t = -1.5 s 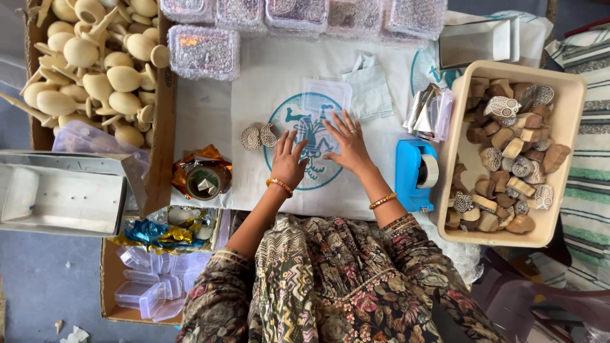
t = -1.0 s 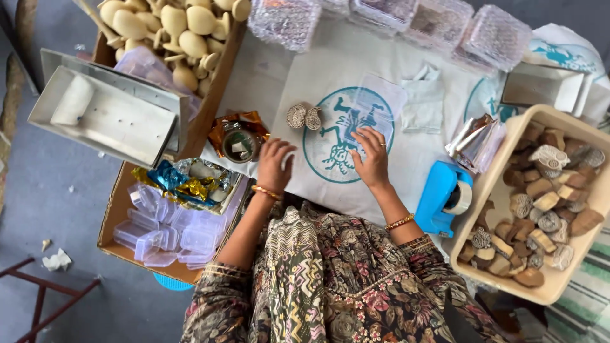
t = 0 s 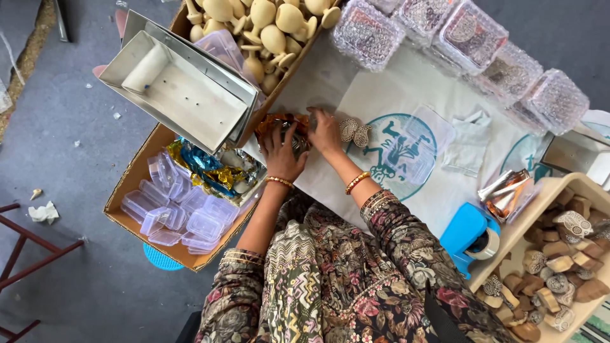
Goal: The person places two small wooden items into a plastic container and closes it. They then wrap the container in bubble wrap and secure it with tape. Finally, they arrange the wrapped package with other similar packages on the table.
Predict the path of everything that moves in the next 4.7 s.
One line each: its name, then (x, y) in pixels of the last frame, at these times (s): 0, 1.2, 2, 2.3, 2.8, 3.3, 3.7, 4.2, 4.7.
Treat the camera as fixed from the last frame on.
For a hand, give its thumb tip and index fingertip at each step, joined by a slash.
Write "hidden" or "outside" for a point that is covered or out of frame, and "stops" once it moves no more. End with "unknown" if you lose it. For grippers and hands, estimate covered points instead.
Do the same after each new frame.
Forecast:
orange foil sheet: (285, 124) (287, 121) (289, 117) (287, 117) (295, 118) (293, 118) (295, 117) (298, 113) (313, 116)
left hand: (307, 154)/(293, 123) (304, 148)/(294, 125) (307, 148)/(281, 117) (308, 148)/(282, 118) (303, 144)/(281, 110) (300, 145)/(284, 110) (302, 138)/(295, 111) (298, 131)/(285, 108) (291, 129)/(282, 108)
right hand: (310, 127)/(308, 108) (302, 126)/(311, 123) (292, 121)/(291, 110) (297, 118)/(296, 112) (308, 115)/(309, 105) (311, 118)/(309, 105) (310, 118)/(310, 110) (301, 129)/(303, 119) (320, 130)/(329, 116)

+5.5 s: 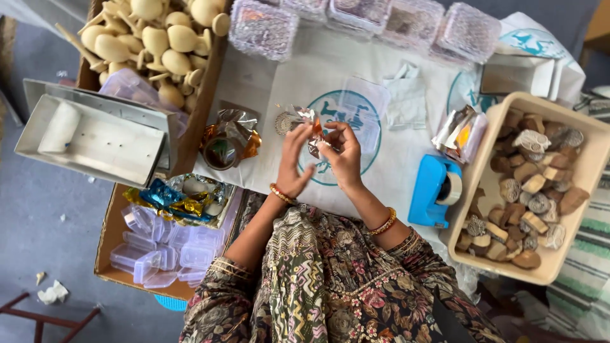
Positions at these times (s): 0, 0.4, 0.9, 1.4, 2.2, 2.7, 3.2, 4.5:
orange foil sheet: (311, 132) (344, 158) (342, 150) (345, 148) (358, 139) (355, 135) (359, 139) (360, 138)
left hand: (308, 157)/(305, 128) (326, 150)/(332, 147) (325, 147)/(315, 128) (326, 146)/(329, 142) (347, 117)/(346, 115) (336, 134)/(347, 126) (349, 150)/(347, 140) (343, 154)/(345, 132)
right hand: (319, 144)/(326, 126) (357, 141)/(365, 122) (358, 150)/(368, 137) (358, 156)/(359, 148) (374, 128)/(377, 128) (365, 125)/(368, 126) (369, 138)/(373, 126) (320, 131)/(318, 114)

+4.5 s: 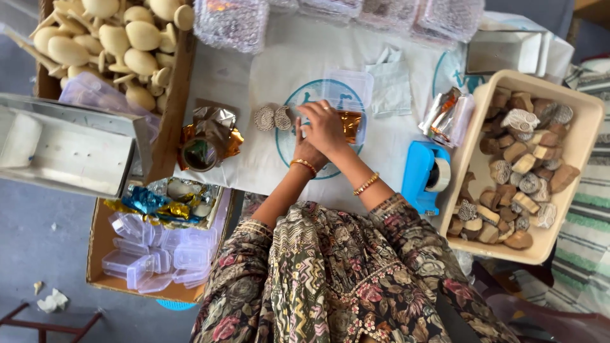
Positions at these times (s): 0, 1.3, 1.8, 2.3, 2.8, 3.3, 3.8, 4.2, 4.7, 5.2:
clear plastic container with hinged lid: (344, 108) (344, 108) (344, 108) (344, 108) (344, 108) (341, 117) (337, 121) stops
orange foil sheet: (347, 127) (333, 123) stops
carved paisley wooden stamp: (283, 117) (349, 126) stops
carved paisley wooden stamp: (264, 117) (264, 117) (253, 112) (323, 123) stops
left hand: (332, 144)/(332, 122) (333, 151)/(330, 128) (267, 122)/(264, 100) (333, 138)/(331, 113) (322, 112)/(310, 93) (303, 75)/(311, 71) (326, 145)/(328, 129) (330, 153)/(334, 126) (325, 163)/(327, 133) (327, 159)/(327, 134)
right hand: (303, 124)/(299, 107) (343, 140)/(353, 111) (347, 144)/(354, 121) (358, 147)/(368, 124) (359, 151)/(369, 129) (383, 117)/(386, 105) (341, 154)/(349, 129) (334, 154)/(352, 124) (330, 159)/(349, 129) (375, 222)/(372, 216)

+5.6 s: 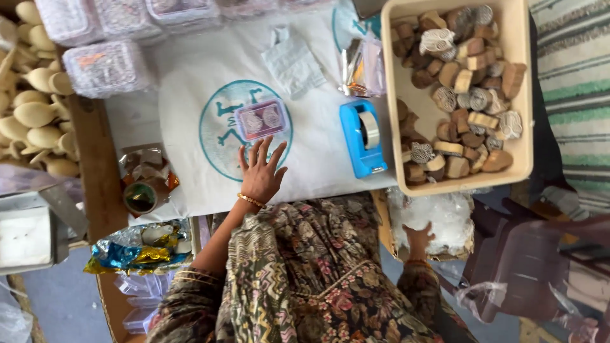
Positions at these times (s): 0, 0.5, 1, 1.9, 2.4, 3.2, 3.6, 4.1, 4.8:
clear bubble wrap sheet: hidden hidden (414, 228) (422, 233) (405, 225) (382, 205) (344, 182) (296, 171) (281, 169)
left hand: (284, 168)/(283, 143) (298, 177)/(306, 158) (304, 184)/(311, 171) (396, 248)/(406, 235) (393, 224)/(400, 221) (363, 213)/(368, 212) (320, 195)/(328, 171) (288, 163)/(290, 156) (265, 189)/(262, 160)
right hand: (402, 224)/(434, 221) (407, 226)/(420, 230) (401, 235)/(413, 229) (428, 241)/(423, 245) (405, 235)/(410, 224) (407, 206)/(414, 198) (423, 201)/(429, 195) (460, 210)/(463, 204) (307, 156)/(300, 153)

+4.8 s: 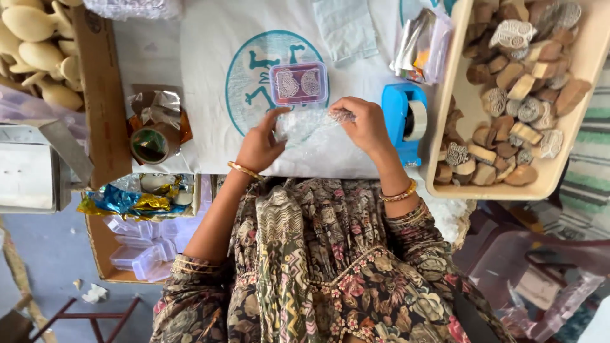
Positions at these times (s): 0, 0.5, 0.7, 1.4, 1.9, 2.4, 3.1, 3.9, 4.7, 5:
clear bubble wrap sheet: (308, 124) (290, 114) (279, 136) (290, 128) (274, 107) (281, 99) (271, 94) (270, 95) (274, 98) (281, 88)
left hand: (285, 143)/(286, 110) (277, 120)/(278, 101) (287, 125)/(285, 102) (255, 114)/(249, 112) (239, 90)/(241, 96) (237, 91)/(225, 68) (247, 109)/(215, 94) (236, 103)/(216, 83) (252, 140)/(264, 136) (278, 127)/(288, 113)
right hand: (340, 115)/(333, 110) (302, 123)/(301, 99) (287, 128)/(285, 106) (336, 78)/(334, 85) (301, 113)/(316, 73) (323, 87)/(326, 75) (282, 131)/(282, 127) (305, 140)/(302, 142) (317, 141)/(311, 145) (352, 100)/(342, 76)

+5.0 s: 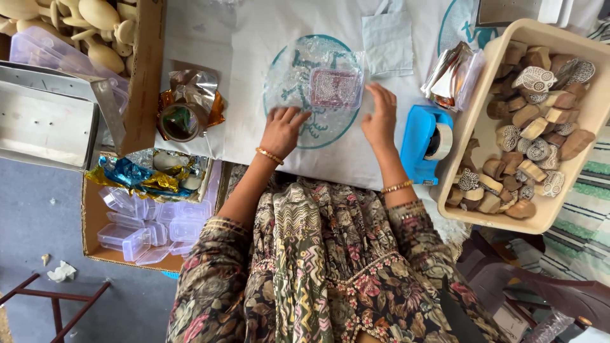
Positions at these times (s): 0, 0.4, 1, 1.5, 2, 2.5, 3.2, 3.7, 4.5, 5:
clear plastic container with hinged lid: (335, 89) (333, 83) (402, 91) (357, 103) (330, 96) (332, 97) (328, 95) (315, 92) stops
orange foil sheet: hidden hidden (400, 91) (356, 102) (330, 97) (333, 98) (329, 96) (316, 93) stops
carved paisley wooden stamp: (347, 90) (370, 95) (411, 105) (370, 114) (342, 102) (343, 103) (339, 101) (327, 93) stops
carved paisley wooden stamp: (325, 88) (324, 82) (397, 84) (352, 97) (323, 92) (325, 93) (321, 92) (305, 90) (301, 93) (301, 93)
left hand: (296, 126)/(309, 114) (300, 135)/(302, 100) (325, 145)/(326, 102) (313, 129)/(313, 122) (307, 126)/(303, 108) (280, 98)/(285, 95) (311, 136)/(316, 127) (309, 150)/(314, 130) (305, 135)/(309, 131) (260, 105)/(271, 97)
right hand: (374, 113)/(370, 89) (343, 113)/(339, 64) (390, 121)/(431, 76) (357, 129)/(378, 85) (337, 119)/(341, 77) (339, 121)/(345, 82) (337, 118)/(338, 81) (327, 111)/(320, 76) (314, 156)/(318, 117) (341, 102)/(344, 102)

